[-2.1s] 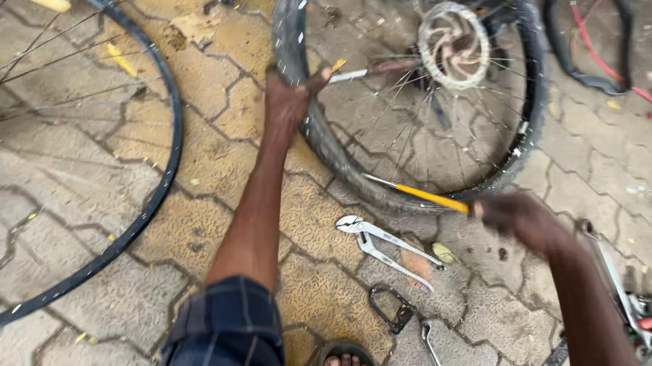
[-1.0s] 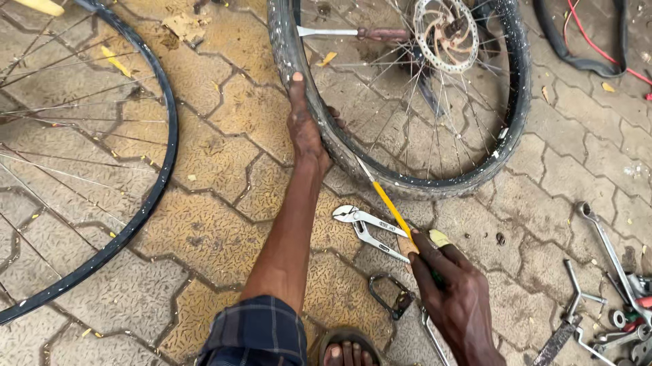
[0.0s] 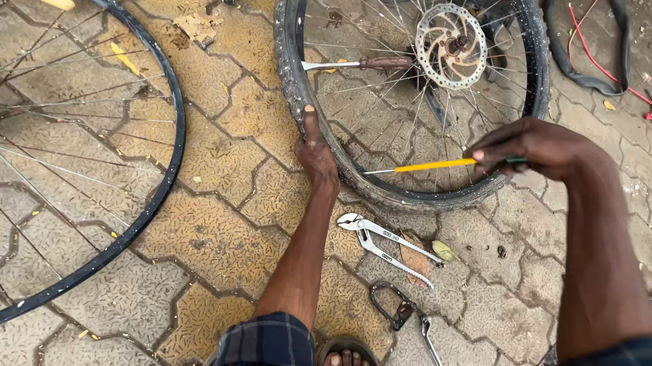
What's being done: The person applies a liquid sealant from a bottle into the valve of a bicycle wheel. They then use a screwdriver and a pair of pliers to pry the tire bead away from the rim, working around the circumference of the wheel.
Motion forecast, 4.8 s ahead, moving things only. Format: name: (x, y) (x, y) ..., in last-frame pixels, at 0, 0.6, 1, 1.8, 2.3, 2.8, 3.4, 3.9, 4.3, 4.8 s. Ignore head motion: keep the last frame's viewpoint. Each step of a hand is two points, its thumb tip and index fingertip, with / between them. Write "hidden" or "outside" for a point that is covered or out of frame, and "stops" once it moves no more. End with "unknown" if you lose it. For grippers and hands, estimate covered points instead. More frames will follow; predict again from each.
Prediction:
bicycle wheel with tire and disc brake: (414, 63) (416, 71) (414, 70) (419, 73) (412, 74) (416, 72) (420, 74) (420, 76) (412, 76) (430, 73)
yellow screwdriver with green handle: (458, 163) (440, 259) (402, 259) (472, 207) (381, 252) (446, 148) (435, 257) (419, 249) (447, 175) (452, 265)
brown-handled screwdriver: (360, 64) (374, 27) (373, 29) (370, 35) (373, 31) (356, 37) (368, 34) (378, 31) (387, 29) hidden
left hand: (312, 118)/(319, 133) (306, 101)/(339, 120) (314, 110)/(337, 123) (308, 113)/(338, 134) (317, 105)/(339, 135) (302, 106)/(319, 133) (326, 109)/(336, 116) (326, 125)/(336, 138) (318, 113)/(321, 143) (331, 116)/(336, 121)
right hand: (476, 159)/(470, 157) (452, 295)/(455, 271) (402, 293)/(409, 267) (503, 235)/(489, 219) (383, 298)/(391, 260) (462, 148)/(452, 145) (451, 294)/(449, 265) (438, 287)/(431, 274) (466, 175)/(456, 169) (454, 298)/(464, 272)

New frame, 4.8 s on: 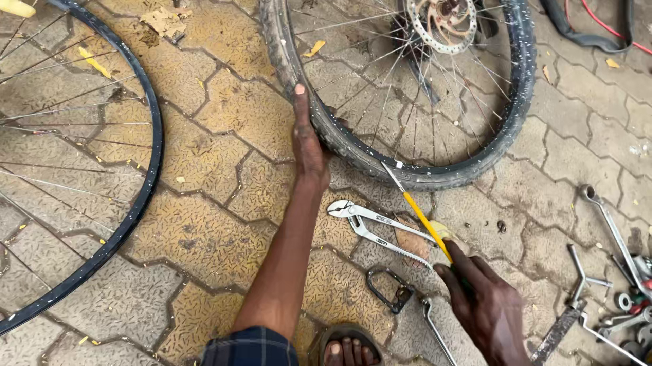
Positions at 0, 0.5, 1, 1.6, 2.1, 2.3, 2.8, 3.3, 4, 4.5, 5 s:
yellow screwdriver with green handle: (436, 238) (428, 235) (407, 233) (436, 146) (416, 236) (406, 237) (467, 166) (454, 184) (402, 235) (449, 130) (437, 241)
left hand: (298, 97)/(309, 102) (293, 97)/(324, 112) (296, 104)/(317, 127) (294, 90)/(303, 112) (309, 109)/(284, 108) (312, 117)/(286, 111) (313, 113)/(283, 114) (294, 62)/(260, 78) (320, 124)/(292, 112) (294, 125)/(277, 119) (311, 88)/(266, 98)
right hand: (440, 269)/(449, 243) (437, 271)/(441, 241) (411, 268)/(416, 241) (453, 139)/(449, 142) (427, 274)/(429, 243) (410, 273)/(409, 244) (482, 181)/(477, 169) (466, 196)/(467, 193) (408, 268)/(409, 241) (465, 120)/(452, 124) (443, 255)/(440, 235)

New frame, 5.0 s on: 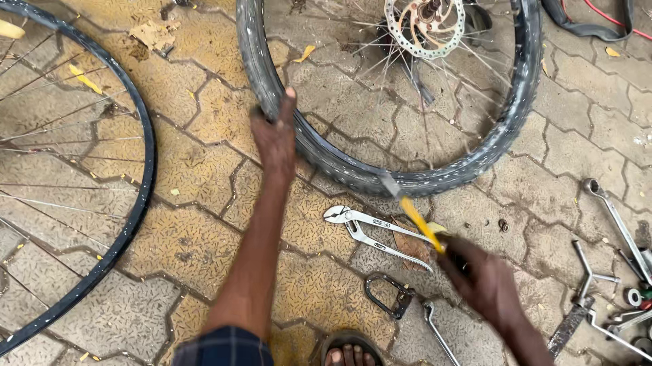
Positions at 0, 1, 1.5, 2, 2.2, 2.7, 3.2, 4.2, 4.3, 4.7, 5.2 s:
bicycle wheel with tire and disc brake: (390, 43) (380, 35) (387, 44) (381, 44) (386, 49) (384, 43) (394, 48) (379, 50) (386, 52) (385, 45) (381, 47)
yellow screwdriver with green handle: (433, 239) (427, 125) (429, 230) (366, 209) (397, 227) (393, 217) (421, 159) (382, 183) (403, 215) (374, 194) (390, 223)
brown-handled screwdriver: hidden hidden hidden hidden hidden hidden hidden (483, 38) (493, 48) stops
left hand: (298, 90)/(256, 102) (322, 132)/(274, 127) (292, 96)/(261, 106) (304, 117)/(284, 117) (304, 116)/(274, 118) (306, 109)/(262, 118) (299, 100)/(272, 108) (288, 100)/(286, 116) (277, 83)/(271, 96) (285, 87)/(305, 99) (278, 95)/(298, 103)
right hand: (440, 253)/(436, 233) (444, 120)/(433, 125) (435, 238)/(429, 219) (384, 235)/(378, 206) (410, 251)/(401, 224) (416, 237)/(398, 209) (426, 157)/(414, 157) (399, 215)/(389, 188) (413, 235)/(405, 208) (389, 220)/(379, 192) (398, 243)/(388, 219)

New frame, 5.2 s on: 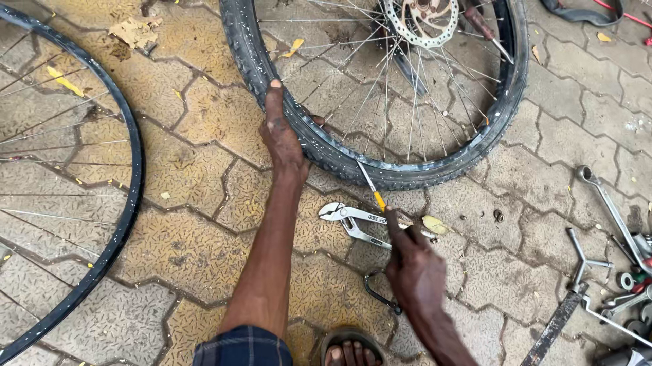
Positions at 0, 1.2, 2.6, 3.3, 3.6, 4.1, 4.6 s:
bicycle wheel with tire and disc brake: (377, 35) (378, 35) (387, 35) (384, 34) (389, 29) (395, 38) (391, 44)
yellow screwdriver with green handle: (389, 217) (402, 213) (425, 179) (406, 221) (394, 218) (424, 217) (407, 262)
brown-handled screwdriver: (493, 39) (483, 77) (480, 93) (467, 108) (482, 102) (474, 127) (438, 131)
left hand: (271, 88)/(293, 96) (265, 82)/(298, 102) (239, 39)/(259, 69) (359, 167)/(312, 140) (363, 163)/(321, 132) (331, 144)/(279, 130) (307, 137)/(266, 129)
right hand: (398, 237)/(387, 213) (413, 229)/(400, 211) (425, 182)/(411, 172) (414, 233)/(400, 210) (395, 235)/(390, 197) (421, 227)/(419, 206) (418, 170)/(443, 158)

